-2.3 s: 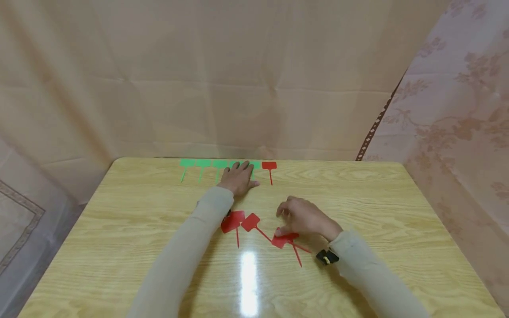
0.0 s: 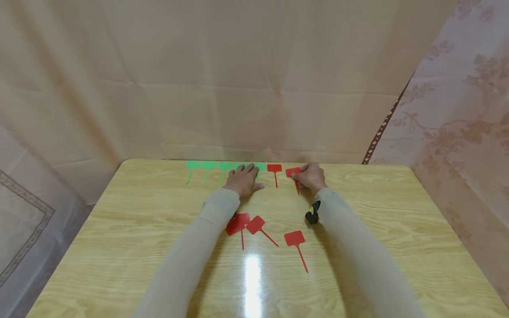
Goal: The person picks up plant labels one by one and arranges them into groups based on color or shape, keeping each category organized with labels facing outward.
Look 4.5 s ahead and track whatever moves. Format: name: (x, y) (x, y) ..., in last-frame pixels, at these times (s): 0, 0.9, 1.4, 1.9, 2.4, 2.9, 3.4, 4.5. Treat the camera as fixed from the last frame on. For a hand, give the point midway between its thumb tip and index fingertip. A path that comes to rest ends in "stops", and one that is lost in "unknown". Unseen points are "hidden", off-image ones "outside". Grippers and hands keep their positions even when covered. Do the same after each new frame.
red plant label: (295, 240) (295, 240) (295, 240) (295, 240) (297, 245) (297, 245) (298, 240) (311, 176)
right hand: (296, 174) (294, 169) (295, 188) (294, 240) (296, 244) (297, 244) (297, 239) (314, 175)

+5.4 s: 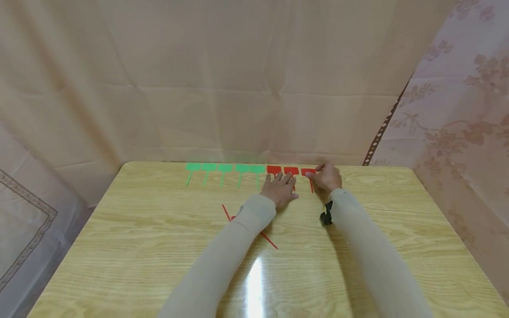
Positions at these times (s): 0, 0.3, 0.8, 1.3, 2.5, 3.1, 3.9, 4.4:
right hand: (312, 172) (313, 172) (310, 195) (300, 222) (294, 231) (269, 231) (255, 234) (260, 236)

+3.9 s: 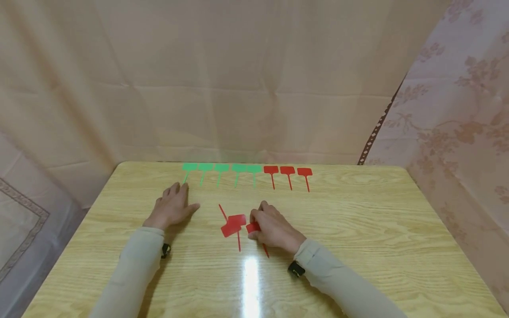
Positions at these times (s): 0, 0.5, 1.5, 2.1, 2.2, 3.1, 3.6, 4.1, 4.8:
red plant label: (254, 229) (258, 229) (309, 210) (324, 182) (324, 179) (322, 173) stops
left hand: (194, 193) (197, 194) (196, 200) stops
right hand: (251, 231) (256, 233) (309, 208) (326, 180) (326, 176) (325, 170) (290, 192) (242, 225) (233, 229)

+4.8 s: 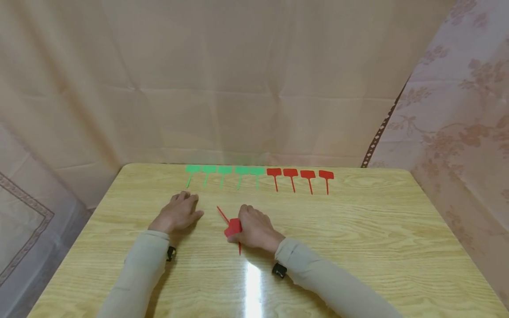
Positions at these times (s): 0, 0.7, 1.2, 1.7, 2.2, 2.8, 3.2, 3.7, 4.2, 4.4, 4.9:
red plant label: (232, 229) (256, 214) (283, 211) (320, 202) (342, 195) (354, 190) (350, 185) (347, 180) (345, 178) (344, 178) (341, 177)
right hand: (235, 231) (253, 219) (285, 211) (322, 201) (346, 190) (356, 184) (351, 182) (350, 178) (351, 175) (351, 174) (342, 172)

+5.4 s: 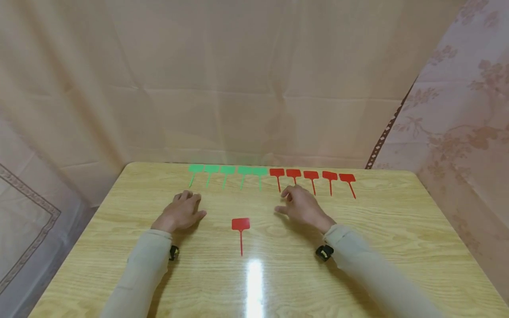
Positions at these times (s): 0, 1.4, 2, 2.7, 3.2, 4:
red plant label: (241, 226) (273, 224) (347, 200) (366, 182) (365, 179) (362, 179)
right hand: (280, 203) (274, 219) (349, 194) (371, 179) stops

